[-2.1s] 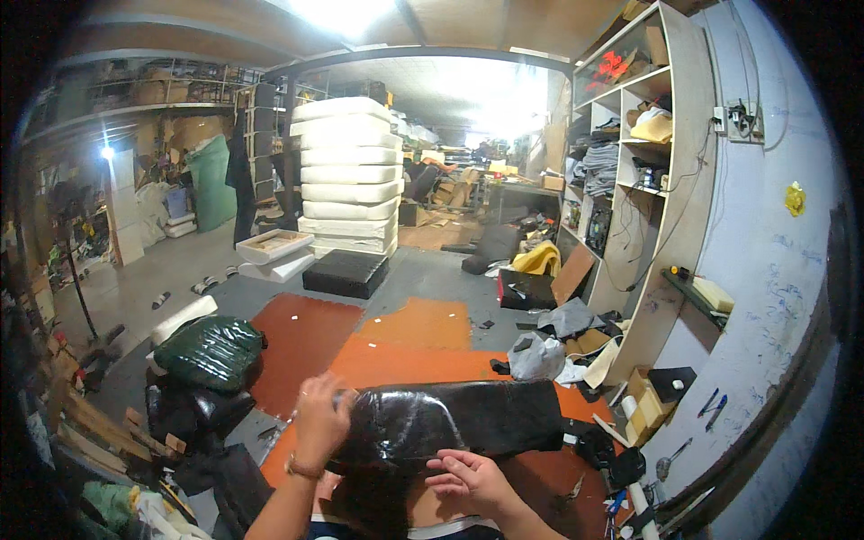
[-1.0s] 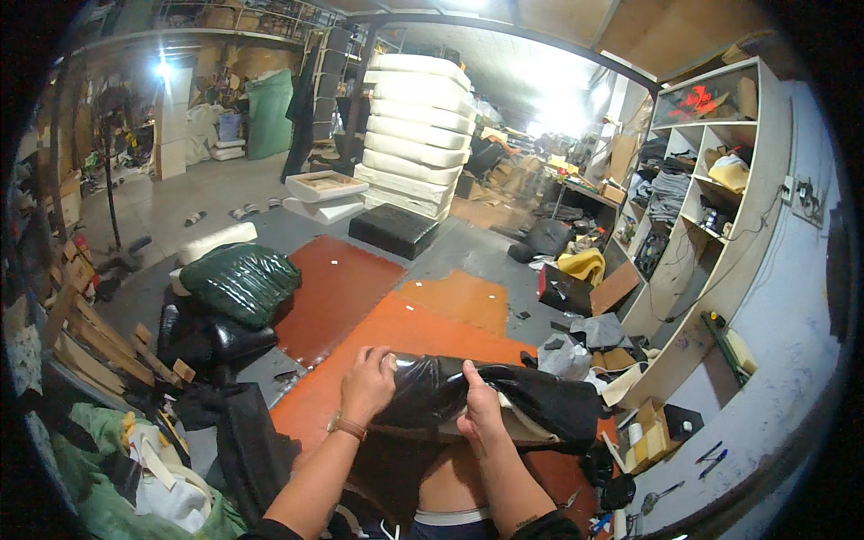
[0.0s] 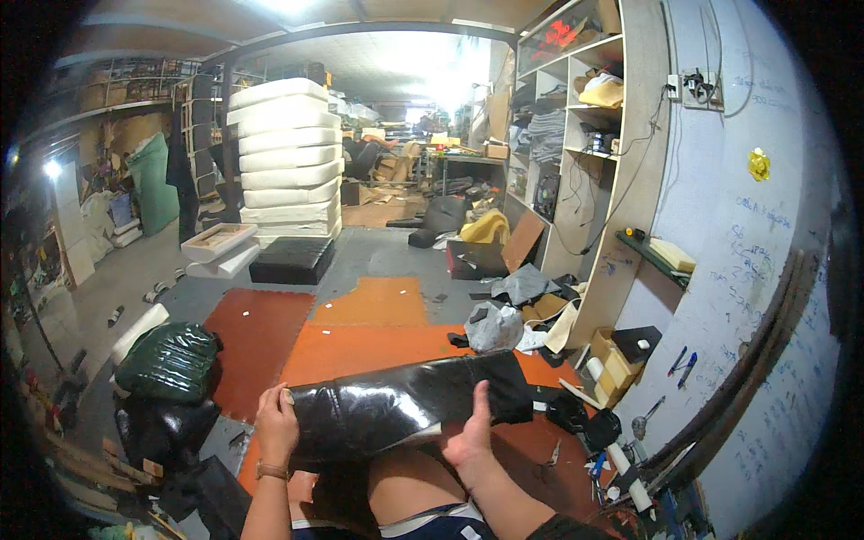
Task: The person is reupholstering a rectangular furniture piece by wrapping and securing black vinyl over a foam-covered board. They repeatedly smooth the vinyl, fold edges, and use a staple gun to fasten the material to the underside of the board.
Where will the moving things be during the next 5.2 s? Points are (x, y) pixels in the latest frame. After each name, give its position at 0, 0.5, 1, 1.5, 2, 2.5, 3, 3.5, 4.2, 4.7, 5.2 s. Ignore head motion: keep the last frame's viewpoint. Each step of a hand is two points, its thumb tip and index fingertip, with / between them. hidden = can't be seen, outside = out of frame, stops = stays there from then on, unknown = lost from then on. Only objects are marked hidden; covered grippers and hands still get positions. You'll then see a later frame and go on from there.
left hand: (281, 394)/(282, 387) (279, 401)/(279, 394) (406, 460)/(373, 408) (379, 428)/(383, 413) (386, 430)/(386, 424) (409, 432)/(386, 411) (394, 438)/(386, 424) (392, 436)/(389, 437) (397, 430)/(387, 425) (407, 439)/(404, 439) (405, 446)/(404, 445)
right hand: (473, 380)/(444, 380) (463, 386)/(449, 386) (445, 449)/(464, 435) (443, 413)/(421, 399) (436, 419)/(424, 409) (422, 430)/(425, 399) (429, 430)/(426, 421) (426, 434)/(429, 433) (433, 422)/(428, 412) (444, 448)/(447, 452) (440, 421)/(447, 457)

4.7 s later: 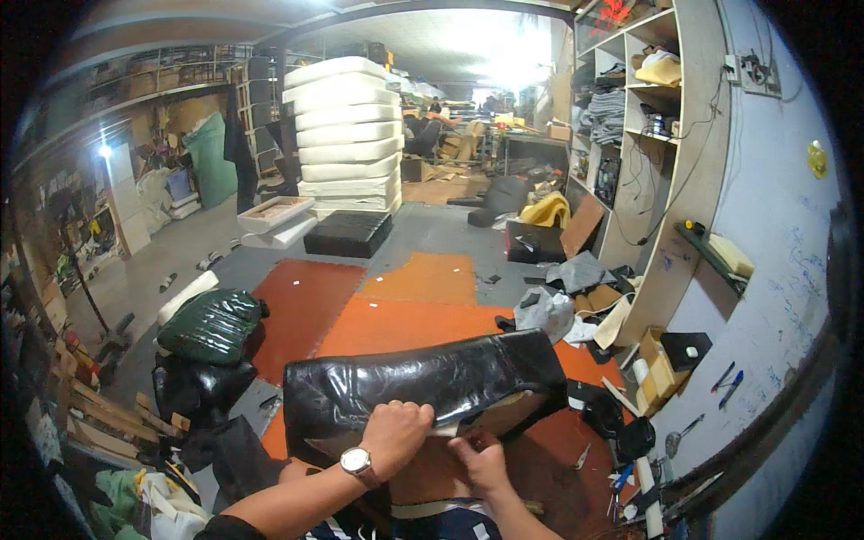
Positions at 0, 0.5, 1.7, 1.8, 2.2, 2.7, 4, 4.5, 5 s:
black vinyl-covered cushion with wooden base: (421, 398) (424, 402) (414, 355) (412, 353) (412, 349) (407, 354) (426, 393) (436, 407) (456, 399)
yellow pneumatic staple gun: (535, 509) (535, 509) (535, 509) (535, 509) (535, 509) (513, 449) hidden hidden (549, 490)
left hand: (418, 422)/(415, 421) (414, 428)/(413, 427) (438, 363)/(413, 313) (437, 361)/(412, 311) (429, 352)/(407, 303) (432, 358)/(413, 303) (453, 420)/(425, 366) (516, 379)/(488, 352) (519, 400)/(488, 352)
right hand: (456, 437)/(459, 441) (456, 408)/(458, 447) (468, 388)/(457, 391) (485, 412)/(480, 412) (511, 534)/(526, 536) (498, 465)/(507, 462) (507, 481)/(514, 482) (513, 418)/(498, 431) (509, 433)/(495, 457)

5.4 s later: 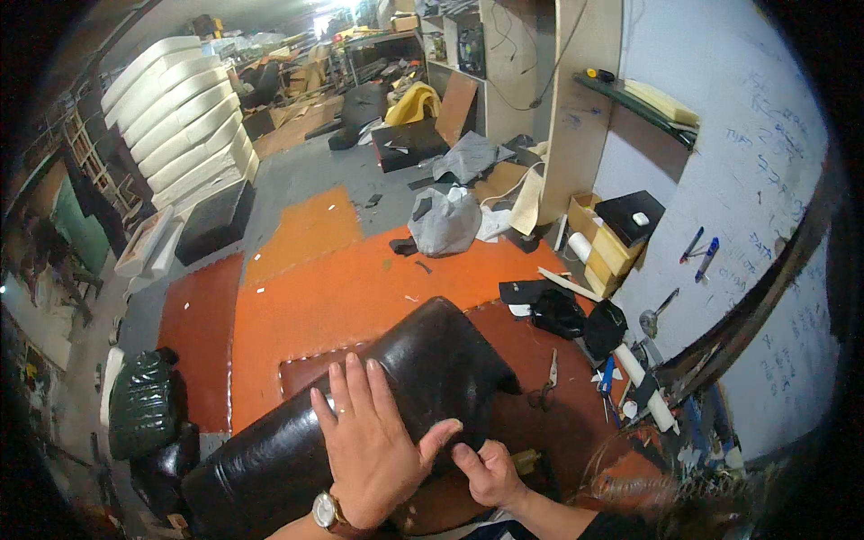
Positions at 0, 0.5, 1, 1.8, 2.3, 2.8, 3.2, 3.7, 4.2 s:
black vinyl-covered cushion with wooden base: (354, 429) (317, 440) (300, 380) (297, 376) (300, 372) (301, 371) (301, 373) (308, 363) (314, 355)
yellow pneumatic staple gun: (529, 464) hidden hidden (468, 390) (409, 364) (474, 400) (484, 410) (502, 429) (502, 429)
left hand: (452, 424)/(368, 369) (444, 410)/(395, 339) (354, 301)/(341, 265) (356, 324)/(324, 273) (362, 334)/(329, 274) (361, 334)/(337, 272) (366, 336)/(346, 282) (369, 322)/(380, 270) (384, 327)/(403, 278)
right hand: (453, 450)/(460, 473) (452, 416)/(442, 415) (424, 311)/(430, 307) (452, 417)/(459, 402) (391, 382)/(398, 378) (464, 410)/(480, 402) (438, 355)/(438, 355) (397, 305)/(392, 316) (405, 315)/(394, 320)

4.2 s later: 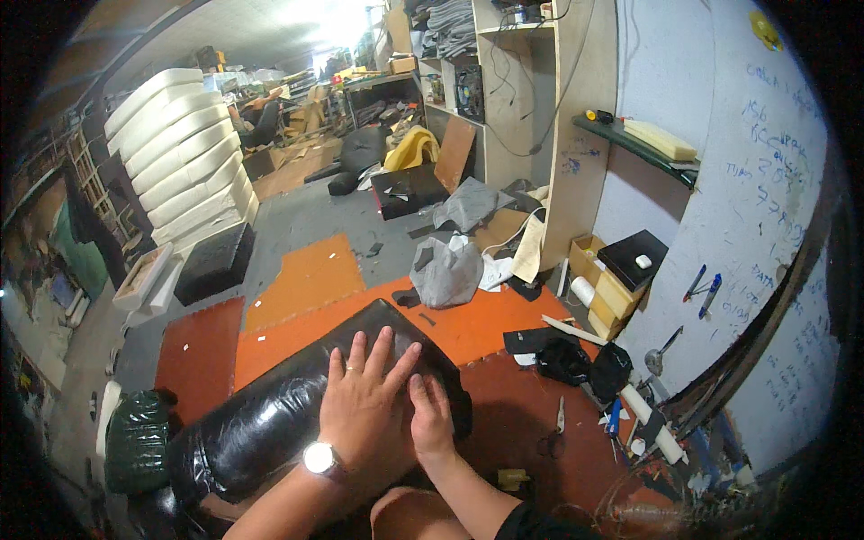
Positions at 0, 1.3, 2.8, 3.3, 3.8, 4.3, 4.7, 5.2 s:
black vinyl-covered cushion with wooden base: (324, 418) (312, 434) (317, 437) (322, 434) (312, 433) (312, 438) (313, 434) (322, 427)
yellow pneumatic staple gun: (513, 481) (509, 417) (504, 472) (504, 472) (511, 465) (476, 412) (444, 423) (507, 460)
left hand: (396, 392)/(414, 344) (432, 404)/(425, 366) (382, 422)/(391, 361) (386, 417)/(398, 377) (378, 399)/(414, 369) (388, 405)/(407, 376) (383, 404)/(399, 375) (218, 403)/(212, 390)
right hand: (415, 377)/(404, 381) (501, 444)/(502, 441) (400, 384)/(399, 394) (429, 424)/(431, 419) (499, 480)/(511, 473) (459, 427)/(465, 424) (430, 426)/(437, 420) (497, 465)/(509, 455)

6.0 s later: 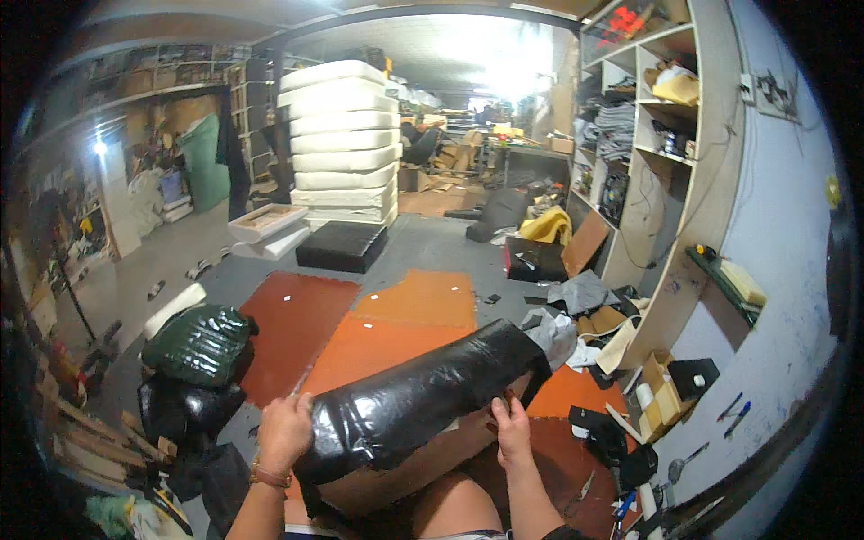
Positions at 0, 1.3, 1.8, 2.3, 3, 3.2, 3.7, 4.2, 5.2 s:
black vinyl-covered cushion with wooden base: (421, 421) (413, 423) (397, 400) (393, 391) (386, 399) (387, 400) (385, 394) (415, 413) (430, 408)
yellow pneumatic staple gun: hidden (515, 515) (515, 515) (522, 521) (452, 440) (403, 430) (394, 431) (535, 510) (532, 521)
left hand: (310, 397)/(302, 402) (393, 435)/(362, 399) (380, 419)/(348, 367) (363, 411)/(332, 359) (377, 409)/(348, 359) (379, 411)/(352, 361) (346, 390)/(346, 360) (396, 448)/(369, 390) (435, 435)/(434, 363)
right hand: (496, 401)/(495, 396) (399, 455)/(401, 477) (394, 431)/(386, 439) outside/(534, 534) (451, 459)/(461, 445) (408, 456)/(418, 437) (398, 454)/(408, 440) (510, 510)/(529, 492) (474, 404)/(469, 430)

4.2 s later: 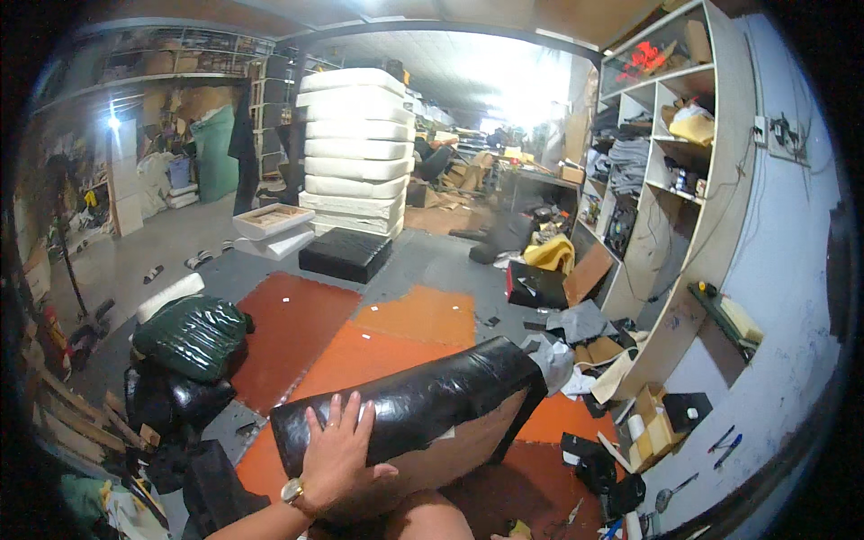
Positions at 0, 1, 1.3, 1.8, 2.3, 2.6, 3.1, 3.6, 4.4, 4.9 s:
black vinyl-covered cushion with wooden base: (412, 429) (427, 425) (426, 417) (437, 408) (434, 408) (437, 406) (430, 408) (419, 413) stops
yellow pneumatic staple gun: (520, 531) outside outside outside outside outside outside outside (515, 430) (509, 428)
left hand: (390, 464)/(366, 404) (431, 453)/(436, 380) (438, 437)/(442, 376) (433, 434)/(462, 401) (451, 411)/(484, 384) (447, 413)/(480, 383) (452, 425)/(481, 400) (453, 432)/(477, 401) (451, 425)/(476, 405) (449, 425)/(469, 405)
right hand: (494, 530)/(513, 513) (471, 424)/(464, 449) (460, 418)/(453, 447) (471, 423)/(457, 448) (471, 413)/(461, 434) (466, 406)/(455, 417) (473, 433)/(465, 432) outside (484, 446)/(487, 439) (480, 444)/(483, 438)

